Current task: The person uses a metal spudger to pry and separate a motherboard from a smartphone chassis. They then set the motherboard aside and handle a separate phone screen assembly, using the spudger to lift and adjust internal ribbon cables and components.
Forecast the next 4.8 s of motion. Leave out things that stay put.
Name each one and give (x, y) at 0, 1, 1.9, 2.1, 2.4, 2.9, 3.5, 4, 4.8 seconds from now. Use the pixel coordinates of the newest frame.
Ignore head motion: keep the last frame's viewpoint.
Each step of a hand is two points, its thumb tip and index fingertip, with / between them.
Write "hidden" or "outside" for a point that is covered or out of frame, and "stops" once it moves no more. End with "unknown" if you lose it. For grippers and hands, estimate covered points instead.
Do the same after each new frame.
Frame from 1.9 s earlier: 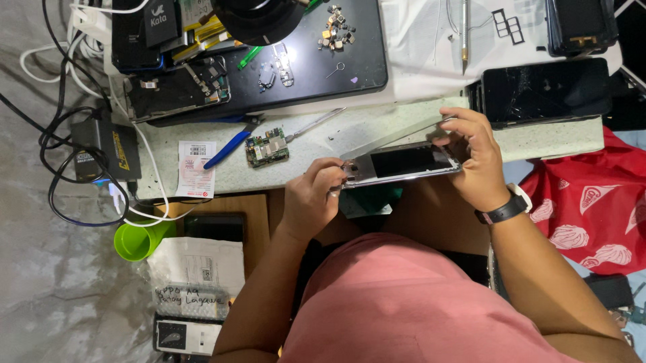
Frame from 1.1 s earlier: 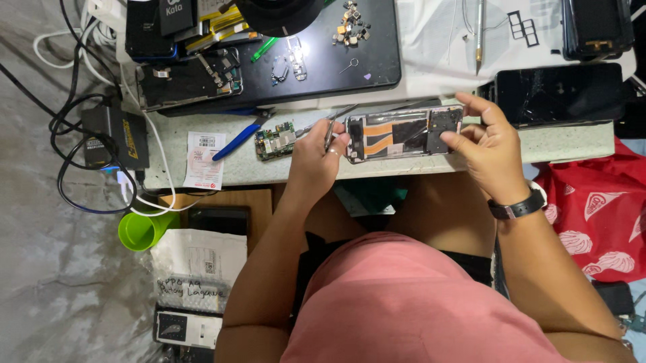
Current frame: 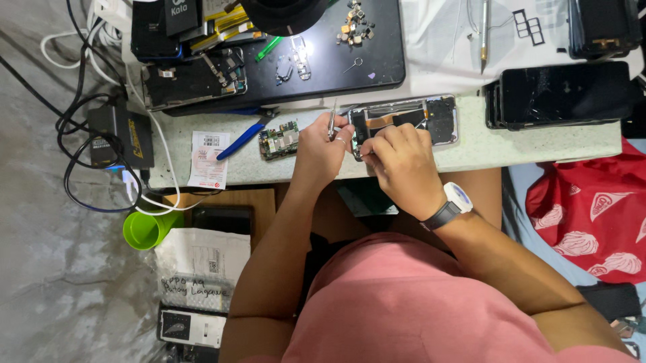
opened smartphone with orange ribbon cables: (404, 125) (405, 127) (414, 123) (407, 127) (401, 128) (400, 129) (407, 127) (401, 132) (401, 143)
metal spudger: (329, 118) (329, 118) (329, 118) (329, 118) (329, 118) (329, 118) (329, 118) (295, 131) (361, 180)
precision screwdriver with red cap: (332, 123) (338, 126) (413, 40) (432, 19) stops
left hand: (350, 127)/(349, 128) (358, 130)/(349, 106) (432, 22)/(440, 1) (380, 62)/(369, 65) (301, 104)/(294, 105) (311, 118)/(307, 120) (329, 112)/(327, 99) (331, 137)/(320, 129) (369, 160)/(370, 153)
right hand: (369, 158)/(366, 153) (385, 160)/(383, 151) (399, 157)/(403, 156) (401, 152)/(408, 158) (389, 152)/(396, 154) (384, 155)/(391, 148) (379, 150)/(380, 143) (386, 162)/(395, 123) (378, 159)/(395, 117)

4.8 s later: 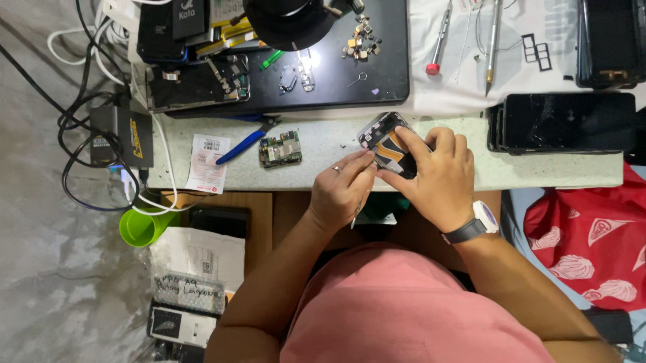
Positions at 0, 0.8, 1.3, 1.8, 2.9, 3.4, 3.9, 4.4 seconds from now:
opened smartphone with orange ribbon cables: (404, 156) (403, 153) (404, 152) (403, 152) (402, 149) (405, 156) (432, 155) (429, 151)
metal spudger: (362, 195) (366, 193) (368, 191) (367, 195) (367, 193) (370, 200) (345, 149) (345, 146)
left hand: (371, 172)/(373, 166) (375, 167)/(373, 165) (378, 163)/(374, 168) (378, 166)/(372, 169) (380, 175)/(372, 173) (380, 177)/(374, 175) (377, 147)/(370, 141) (368, 144)/(363, 138)
right hand: (380, 171)/(399, 130) (381, 167)/(396, 131) (382, 165)/(397, 131) (381, 165)/(396, 131) (382, 167)/(395, 130) (386, 172)/(396, 133) (416, 186)/(407, 145) (419, 182)/(416, 125)

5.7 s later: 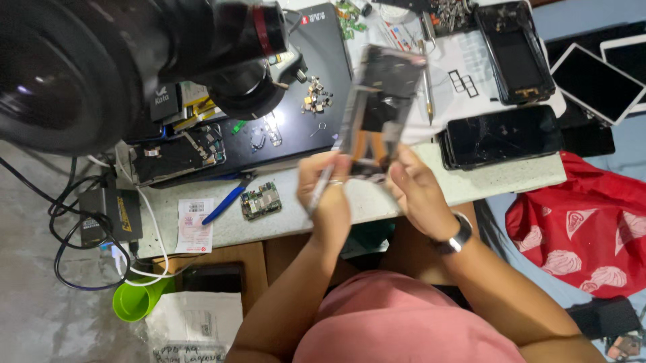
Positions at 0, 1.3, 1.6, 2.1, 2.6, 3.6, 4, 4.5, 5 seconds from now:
opened smartphone with orange ribbon cables: (382, 111) (404, 121) (407, 120) (412, 119) (411, 121) (404, 125) (399, 129) (397, 134) (388, 137)
metal spudger: (322, 186) (353, 139) (354, 135) (425, 199) (420, 210) (347, 153) (349, 147) (359, 146) (363, 152)
left hand: (347, 162)/(340, 160) (368, 143)/(353, 132) (367, 136)/(352, 127) (425, 203)/(432, 168) (422, 217)/(422, 190) (359, 147)/(365, 151) (359, 141)/(366, 151) (372, 142)/(374, 152) (390, 144)/(382, 156)
right hand: (391, 162)/(386, 143) (437, 138)/(383, 137) (435, 135)/(385, 134) (440, 137)/(390, 134) (438, 138)/(389, 135) (444, 138)/(389, 142) (438, 143)/(385, 139) (435, 144)/(384, 148) (427, 146)/(382, 150)

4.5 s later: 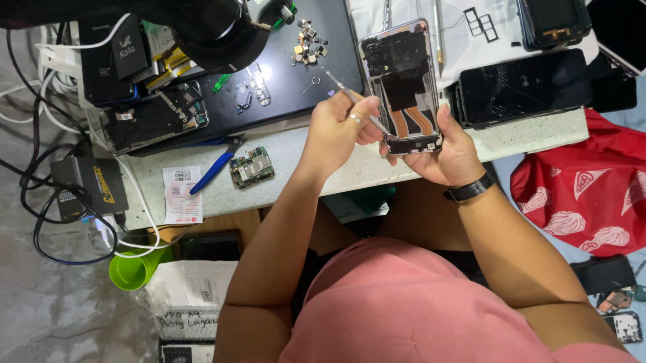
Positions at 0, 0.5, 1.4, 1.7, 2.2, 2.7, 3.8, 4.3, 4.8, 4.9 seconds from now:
opened smartphone with orange ribbon cables: (404, 89) (393, 93) (395, 88) (393, 90) (390, 95) (393, 97) (394, 86) (431, 68) stops
metal spudger: (358, 104) (364, 112) (376, 112) (366, 116) (397, 93) (381, 117) (345, 113) (345, 136) (357, 128) (359, 128)
left hand: (374, 98)/(376, 111) (396, 102)/(385, 116) (388, 105)/(384, 120) (387, 119)/(386, 122) (412, 103)/(396, 123) (388, 92)/(386, 119) (352, 106)/(363, 114) (365, 124)/(360, 116) (376, 116)/(369, 110) (374, 119)/(369, 111)
right hand: (449, 101)/(387, 106) (438, 104)/(385, 109) (439, 100)/(385, 109) (439, 101)/(385, 110) (434, 101)/(389, 109) (437, 95)/(377, 109) (441, 93)/(388, 96) (421, 103)/(421, 70) (411, 111)/(431, 67) (409, 112)/(430, 68)

